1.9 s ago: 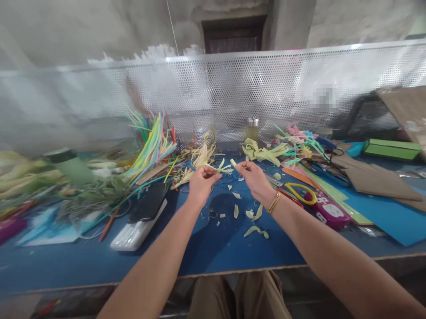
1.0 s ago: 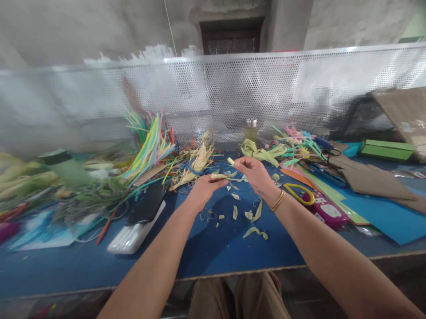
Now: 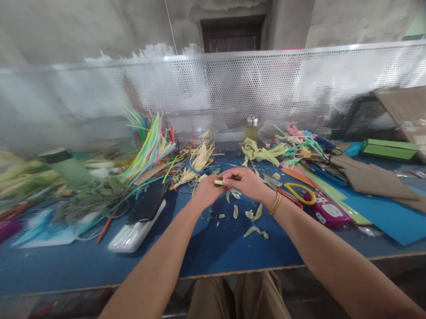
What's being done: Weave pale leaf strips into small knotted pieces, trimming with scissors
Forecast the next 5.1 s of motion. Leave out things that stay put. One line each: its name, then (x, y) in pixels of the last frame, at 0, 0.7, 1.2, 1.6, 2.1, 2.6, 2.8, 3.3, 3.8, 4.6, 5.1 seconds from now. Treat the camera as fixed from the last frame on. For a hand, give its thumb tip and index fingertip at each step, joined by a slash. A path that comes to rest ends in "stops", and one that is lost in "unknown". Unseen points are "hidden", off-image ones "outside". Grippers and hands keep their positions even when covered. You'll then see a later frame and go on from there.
pale knotted leaf strip: (220, 183) (223, 173) (224, 171) (223, 173) (223, 173) (224, 174) (223, 174) (223, 174) (226, 175) (228, 179) (229, 177)
left hand: (231, 189)/(227, 188) (233, 183)/(229, 186) (228, 175)/(228, 175) (229, 177)/(224, 170) (230, 177)/(227, 174) (233, 179)/(230, 174) (233, 178)/(230, 174) (228, 175)/(224, 179) (233, 176)/(228, 179) (234, 178)/(228, 183) (234, 182)/(229, 183)
right hand: (224, 183)/(225, 185) (227, 173)/(230, 177) (237, 159)/(239, 164) (234, 167)/(234, 170) (230, 172)/(231, 176) (231, 174)/(232, 178) (232, 175)/(231, 177) (230, 174)/(231, 179) (231, 170)/(234, 176) (232, 175)/(239, 180) (231, 177)/(238, 182)

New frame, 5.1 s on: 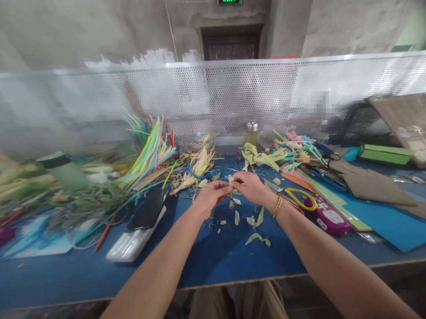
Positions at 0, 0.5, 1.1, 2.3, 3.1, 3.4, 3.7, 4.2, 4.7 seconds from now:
pale knotted leaf strip: (230, 183) (230, 187) (230, 188) (214, 181) (222, 183) (223, 181) (222, 183) (229, 189) (229, 185)
left hand: (236, 188)/(231, 189) (236, 194)/(230, 195) (234, 188)/(229, 191) (213, 178)/(208, 179) (225, 184)/(221, 185) (226, 183)/(221, 184) (227, 184)/(222, 186) (232, 191)/(227, 194) (231, 188)/(227, 188)
right hand: (232, 183)/(239, 188) (232, 180)/(235, 189) (229, 184)/(235, 188) (247, 167)/(247, 178) (225, 185)/(227, 184) (228, 183)/(228, 184) (228, 184)/(229, 187) (227, 186)/(231, 190) (227, 182)/(232, 189)

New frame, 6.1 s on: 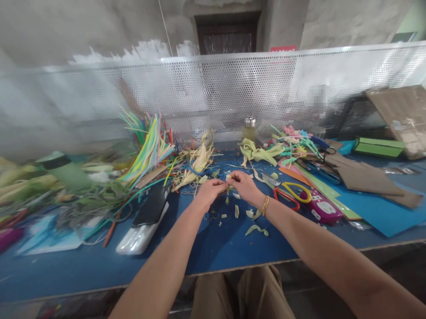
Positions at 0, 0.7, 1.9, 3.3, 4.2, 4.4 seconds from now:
pale knotted leaf strip: (228, 183) (227, 187) (205, 171) (193, 167) (188, 162) (189, 162)
left hand: (231, 185)/(227, 187) (228, 187)/(226, 188) (204, 172)/(201, 172) (193, 167)/(189, 169) (187, 163)/(184, 165) (188, 164)/(184, 165)
right hand: (227, 180)/(230, 183) (225, 180)/(229, 183) (242, 169)/(239, 172) (240, 178)/(237, 177) (228, 179)/(229, 179) (225, 185)/(227, 185)

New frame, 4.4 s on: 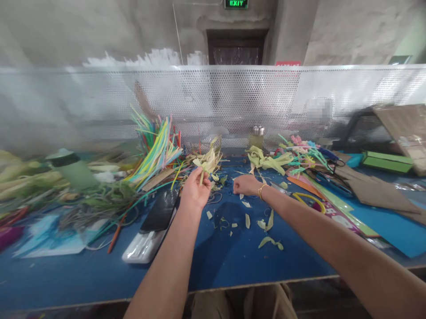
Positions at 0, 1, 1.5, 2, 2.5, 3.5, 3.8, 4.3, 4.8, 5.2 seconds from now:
pale knotted leaf strip: (203, 167) (184, 165) (192, 163) (196, 165) (193, 185) (231, 215) (230, 235) (221, 218) (239, 217) (241, 225)
scissors with red and yellow handles: (305, 202) (305, 202) (305, 202) (299, 205) (353, 197) (268, 229) (259, 223) (274, 221) (265, 213) (265, 206)
left hand: (202, 169)/(198, 170) (184, 163)/(180, 165) (191, 163)/(187, 164) (194, 167)/(188, 167) (191, 185)/(186, 182) (231, 217)/(224, 220) (229, 235)/(220, 243) (217, 220)/(214, 224) (239, 222)/(231, 222) (237, 224)/(232, 228)
right hand: (235, 192)/(236, 192) (249, 164)/(250, 162) (258, 175)/(256, 174) (297, 206)/(294, 200) (322, 184)/(314, 181) (246, 219)/(247, 204) (245, 219)/(247, 210) (250, 222)/(252, 215) (251, 215)/(249, 200) (250, 209)/(256, 195)

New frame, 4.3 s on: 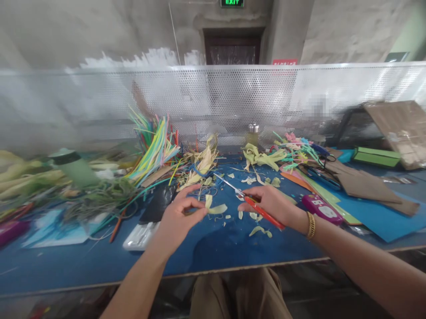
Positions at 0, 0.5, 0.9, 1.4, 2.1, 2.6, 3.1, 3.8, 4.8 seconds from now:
pale knotted leaf strip: (212, 207) (228, 206) (231, 214) (236, 225) (196, 203) (170, 212) (187, 207) (198, 208) (237, 209)
scissors with red and yellow handles: (250, 202) (247, 200) (247, 195) (240, 193) (276, 187) (278, 187) (280, 186) (280, 186) hidden
left hand: (209, 209)/(205, 213) (228, 210)/(221, 211) (227, 213)/(223, 216) (230, 225)/(234, 230) (194, 203)/(190, 202) (167, 212)/(166, 213) (185, 207)/(183, 206) (196, 205)/(195, 202) (235, 207)/(228, 206)
right hand: (238, 210)/(242, 205) (241, 205)/(240, 192) (241, 200)/(247, 187) (238, 198)/(236, 185) (272, 183)/(278, 183) (217, 155)/(216, 159) (195, 218)/(197, 212) (242, 197)/(243, 200) (261, 194)/(259, 196)

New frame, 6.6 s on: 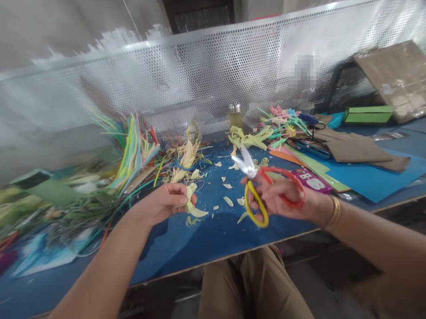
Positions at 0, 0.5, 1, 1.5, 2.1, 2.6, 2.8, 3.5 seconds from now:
pale knotted leaf strip: (192, 204) (196, 210) (198, 230) (192, 224) (178, 205) (175, 200) (178, 198) (182, 216)
scissors with red and yellow handles: (264, 184) (243, 238) (243, 221) (245, 220) (256, 197) (259, 205) (251, 227) (231, 221)
left hand: (189, 202)/(187, 200) (194, 207)/(190, 206) (194, 227)/(193, 224) (189, 221)/(187, 218) (173, 202)/(171, 202) (171, 197)/(169, 198) (174, 195)/(172, 196) (178, 210)/(179, 210)
right hand: (263, 198)/(246, 184) (240, 207)/(220, 238) (237, 209)/(222, 220) (230, 221)/(228, 220) (245, 184)/(239, 200) (252, 184)/(241, 207) (240, 196)/(230, 235) (223, 194)/(211, 225)

